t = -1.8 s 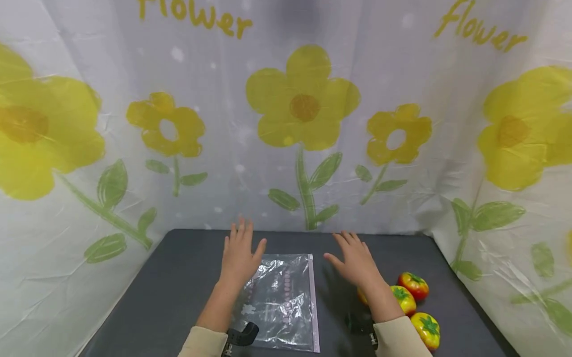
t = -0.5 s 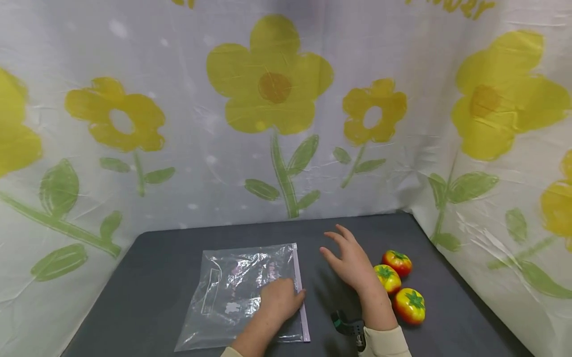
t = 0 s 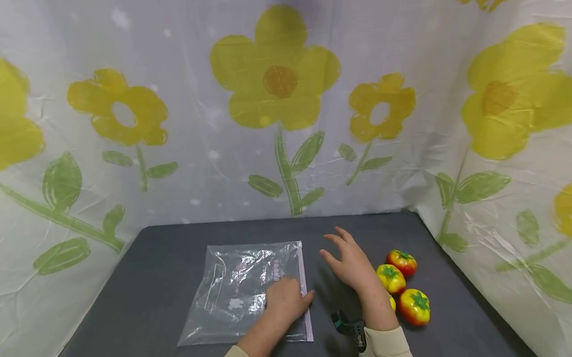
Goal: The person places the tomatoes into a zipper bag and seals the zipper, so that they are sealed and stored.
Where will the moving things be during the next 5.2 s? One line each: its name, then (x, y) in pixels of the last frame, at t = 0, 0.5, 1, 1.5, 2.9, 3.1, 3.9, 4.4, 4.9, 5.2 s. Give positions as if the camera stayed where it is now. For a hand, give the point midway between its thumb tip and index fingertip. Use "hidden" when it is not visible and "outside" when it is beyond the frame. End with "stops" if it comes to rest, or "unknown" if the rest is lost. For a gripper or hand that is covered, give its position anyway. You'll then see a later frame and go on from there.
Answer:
clear zipper bag: (249, 293) (245, 291) (243, 286) (239, 278) (229, 281) (230, 281) (231, 281) (238, 280) (242, 279) (241, 277)
yellow-red tomato: (357, 275) (357, 275) (357, 275) (357, 275) (354, 272) (351, 268) (306, 257) (289, 259) (290, 260) (273, 267)
left hand: (297, 294) (296, 294) (290, 282) (255, 262) (260, 263) (261, 263) (263, 262) (266, 262) (266, 257) (266, 256)
right hand: (318, 244) (313, 248) (300, 269) (305, 279) (351, 267) (347, 264) (307, 249) (287, 254) (287, 253) (294, 248)

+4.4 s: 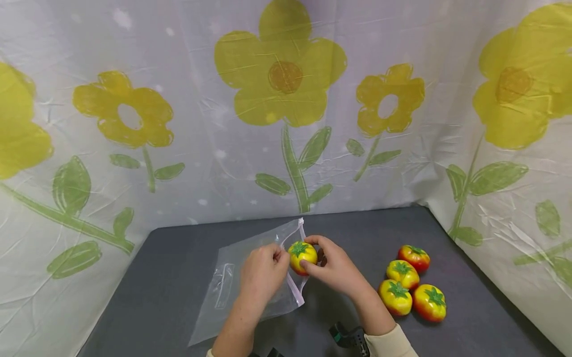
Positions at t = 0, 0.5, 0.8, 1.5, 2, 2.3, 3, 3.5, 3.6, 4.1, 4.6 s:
yellow-red tomato: (302, 258) (303, 259) (287, 266) stops
yellow-red tomato: (414, 260) (414, 260) (414, 260) (414, 260) (414, 260) (412, 259) (414, 254) (389, 239) (380, 239) (342, 240) (315, 254)
right hand: (297, 252) (297, 251) (304, 246) (377, 229) (412, 244) (416, 253) (414, 250) (389, 236) (380, 235) (342, 238) (315, 250)

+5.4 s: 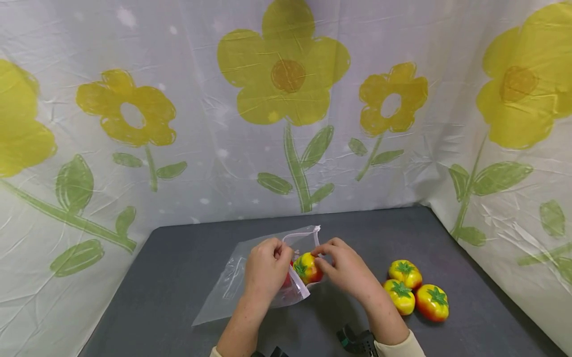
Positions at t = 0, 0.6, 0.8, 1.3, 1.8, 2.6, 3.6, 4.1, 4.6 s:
yellow-red tomato: (307, 269) (297, 265) (296, 266) (295, 267) (295, 267) hidden (295, 266) (296, 264) (289, 282)
yellow-red tomato: (405, 275) (405, 275) (405, 275) (405, 275) (403, 273) (397, 254) (340, 251) (321, 261) (310, 265)
right hand: (309, 259) (315, 251) (336, 243) (387, 246) (398, 266) (394, 250) (337, 248) (319, 258) (309, 262)

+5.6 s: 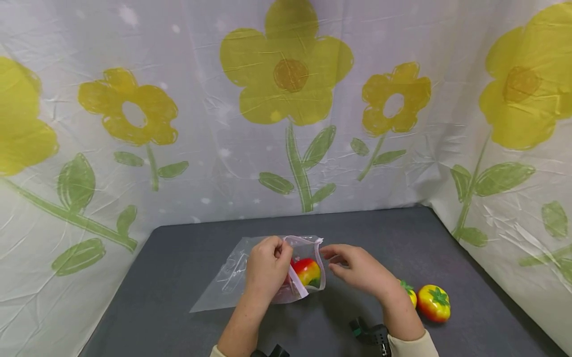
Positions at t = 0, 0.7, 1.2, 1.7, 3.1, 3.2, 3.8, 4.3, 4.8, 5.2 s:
clear zipper bag: (261, 273) (260, 272) (260, 272) (261, 271) (255, 272) (254, 273) (250, 277) stops
yellow-red tomato: hidden hidden hidden hidden (251, 268) (249, 267) (241, 267) (237, 264) stops
yellow-red tomato: (283, 283) (282, 282) hidden hidden hidden hidden hidden (249, 269) hidden hidden
yellow-red tomato: (307, 273) (305, 273) (306, 274) (306, 274) (300, 275) (298, 275) (285, 281) hidden hidden hidden
yellow-red tomato: (433, 303) (433, 303) (432, 304) hidden (328, 275) (325, 273) (310, 272) (300, 278) stops
right hand: (320, 258) (391, 256) (423, 289) unknown

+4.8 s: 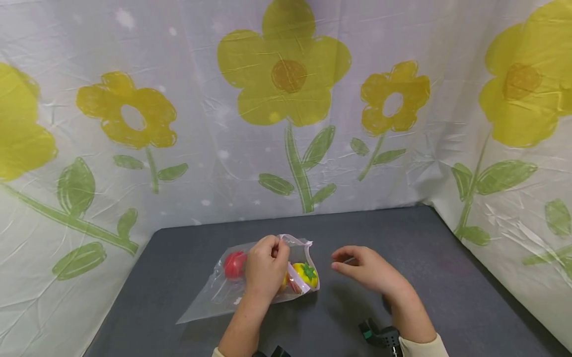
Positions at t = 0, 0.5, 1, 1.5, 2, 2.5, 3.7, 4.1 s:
clear zipper bag: (250, 279) (250, 279) (251, 279) (251, 279) (249, 278) (250, 279) (261, 284) (272, 289)
yellow-red tomato: hidden hidden hidden hidden hidden (248, 283) (245, 297) (252, 295)
yellow-red tomato: (303, 278) (303, 279) (304, 279) (304, 278) (296, 280) (283, 292) (274, 287) (275, 296)
yellow-red tomato: (402, 297) (402, 297) (397, 297) (349, 270) (328, 277) (305, 278) stops
left hand: (280, 248) (281, 249) (282, 250) (281, 250) (279, 249) (283, 252) (291, 238) (299, 243)
right hand: (327, 262) (385, 277) (384, 284) (347, 263) (328, 274) (307, 278) (297, 310) (306, 314)

